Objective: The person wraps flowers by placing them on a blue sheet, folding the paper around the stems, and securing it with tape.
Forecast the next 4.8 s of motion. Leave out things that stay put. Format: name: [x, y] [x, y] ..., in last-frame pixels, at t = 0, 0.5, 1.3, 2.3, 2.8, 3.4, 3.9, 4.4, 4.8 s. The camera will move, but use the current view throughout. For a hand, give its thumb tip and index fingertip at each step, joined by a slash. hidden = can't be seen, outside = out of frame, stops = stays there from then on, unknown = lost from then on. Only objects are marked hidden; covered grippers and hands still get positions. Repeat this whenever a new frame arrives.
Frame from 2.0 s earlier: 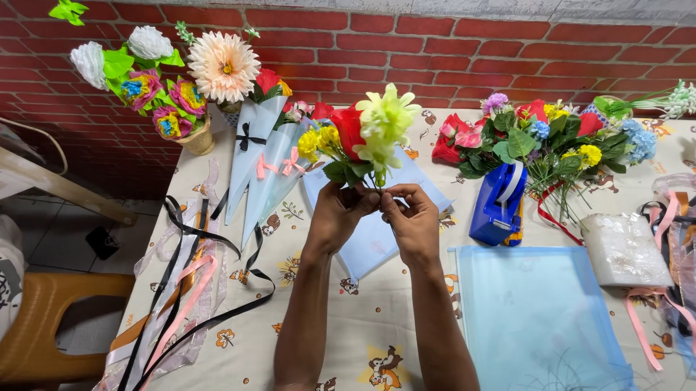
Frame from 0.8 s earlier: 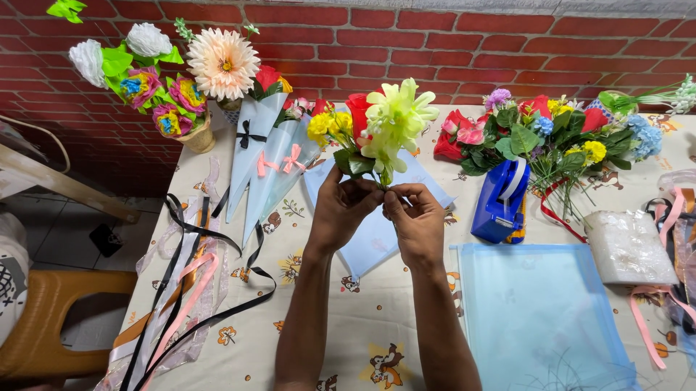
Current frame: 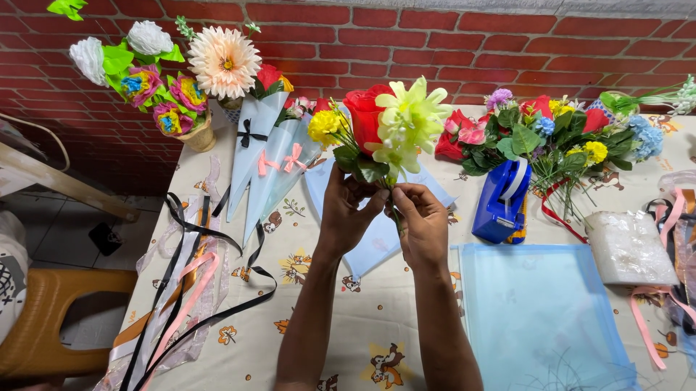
bunch of red, yellow and pale green flowers: [381, 141] [385, 149] [384, 153] [366, 156] [363, 149] [353, 148] [335, 152] [354, 152] [359, 153]
left hand: [387, 192]/[368, 170] [392, 194]/[374, 171] [389, 207]/[372, 182] [383, 203]/[369, 183] [374, 197]/[361, 171] [370, 201]/[360, 179] [365, 198]/[349, 182] [365, 206]/[354, 178] [374, 203]/[355, 179]
right hand: [397, 190]/[394, 188] [397, 191]/[403, 188] [392, 202]/[402, 199] [384, 213]/[386, 206] [383, 205]/[376, 199] [377, 205]/[372, 201] [372, 206]/[367, 200] [376, 203]/[373, 197] [378, 203]/[374, 198]

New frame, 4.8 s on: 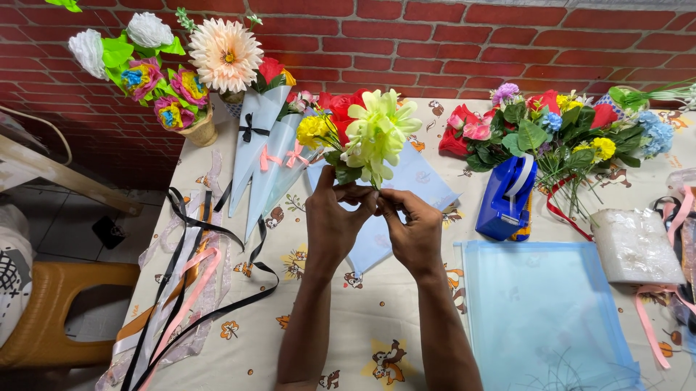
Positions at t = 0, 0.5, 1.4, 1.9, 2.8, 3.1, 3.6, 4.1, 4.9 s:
bunch of red, yellow and pale green flowers: [361, 147] [370, 142] [377, 146] [368, 143] [389, 137] [384, 138] [389, 142] [387, 134] [391, 131]
left hand: [377, 199]/[357, 174] [383, 194]/[360, 169] [385, 197]/[365, 167] [387, 192]/[357, 162] [397, 195]/[366, 163] [393, 196]/[376, 168] [393, 201]/[366, 163] [389, 199]/[380, 172] [398, 192]/[398, 191]
right hand: [380, 198]/[377, 194] [381, 201]/[380, 194] [384, 211]/[381, 204] [381, 210]/[381, 202] [392, 205]/[390, 196] [389, 212]/[387, 205] [388, 213]/[386, 203] [391, 216]/[386, 210] [392, 215]/[388, 211]

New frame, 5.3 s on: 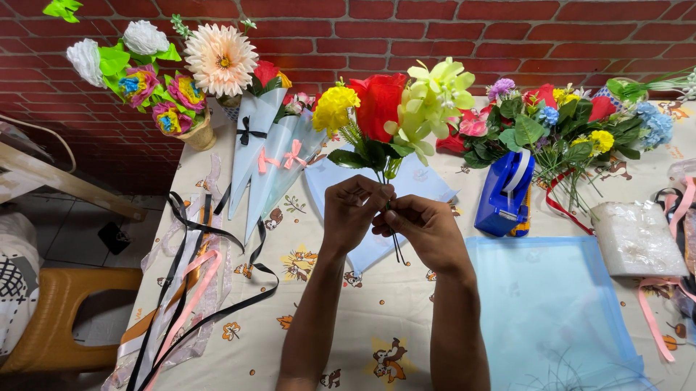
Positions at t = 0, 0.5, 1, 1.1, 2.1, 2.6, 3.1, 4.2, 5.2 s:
bunch of red, yellow and pale green flowers: [385, 130] [386, 130] [390, 129] [387, 129] [368, 125] [384, 128] [382, 142] [395, 110] [386, 145]
left hand: [392, 190]/[390, 195] [386, 182]/[394, 184] [395, 197]/[397, 190] [389, 196]/[391, 191] [383, 191]/[380, 188] [365, 189]/[370, 182] [375, 219]/[375, 192] [376, 208]/[377, 194] [375, 200]/[375, 192]
right hand: [383, 216]/[379, 212] [383, 214]/[379, 210] [389, 208]/[385, 202] [387, 208]/[383, 204] [387, 212]/[385, 207] [390, 201]/[386, 199] [384, 197]/[380, 197] [406, 182]/[406, 176] [398, 194]/[397, 190]

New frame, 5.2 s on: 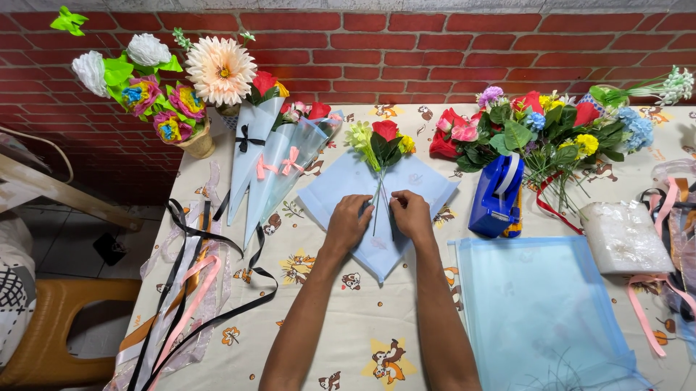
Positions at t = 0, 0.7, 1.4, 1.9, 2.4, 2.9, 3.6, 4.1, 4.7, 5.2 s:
left hand: [372, 205]/[372, 197] [377, 212]/[377, 198] [378, 214]/[374, 199] [369, 209]/[374, 195] [371, 213]/[375, 195] [371, 213]/[376, 196] [376, 214]/[375, 197] [377, 216]/[375, 196] [381, 221]/[380, 192] [382, 225]/[382, 194]
right hand: [394, 200]/[393, 195] [379, 208]/[380, 201] [379, 203]/[380, 202] [382, 204]/[386, 199] [379, 200]/[381, 194] [377, 202]/[380, 199] [379, 207]/[378, 199] [380, 206]/[378, 198] [378, 211]/[378, 204] [377, 216]/[378, 208]

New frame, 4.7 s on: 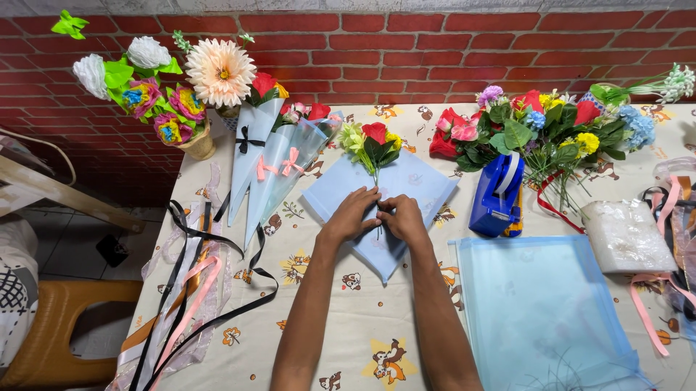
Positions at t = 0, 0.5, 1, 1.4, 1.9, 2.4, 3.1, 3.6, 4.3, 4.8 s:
piece of clear tape: hidden hidden hidden hidden hidden hidden [507, 228] [427, 225] [380, 197] [379, 200]
left hand: [382, 222]/[381, 194] [382, 227]/[383, 196] [381, 229]/[381, 204] [382, 228]/[379, 205] [385, 230]/[383, 205] [386, 231]/[384, 205] [386, 231]/[384, 204] [387, 233]/[385, 204] stops
right hand: [379, 213]/[379, 206] [378, 217]/[379, 210] [381, 219]/[382, 215] [409, 189]/[413, 195] [513, 206]/[514, 209] [511, 203]/[512, 212] [500, 231]/[505, 234] [430, 228]/[426, 223] [392, 210]/[380, 194] [390, 212]/[377, 193]

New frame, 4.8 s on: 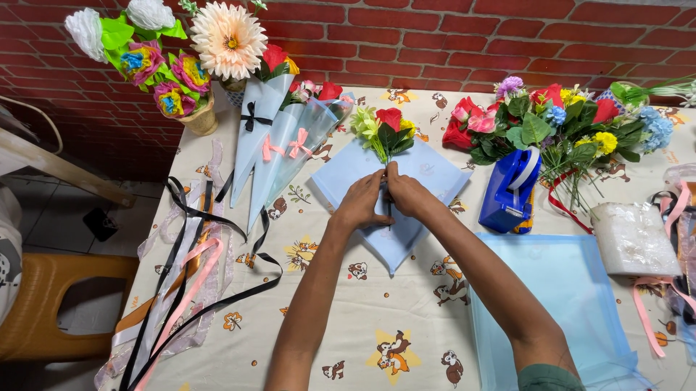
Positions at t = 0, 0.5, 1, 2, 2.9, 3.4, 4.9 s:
left hand: [392, 223]/[385, 172] [394, 222]/[382, 174] [392, 222]/[385, 171] [384, 199]/[377, 166] [382, 195]/[374, 164] stops
right hand: [399, 197]/[387, 178] [391, 196]/[387, 173] [393, 196]/[398, 176] [391, 195]/[407, 181] stops

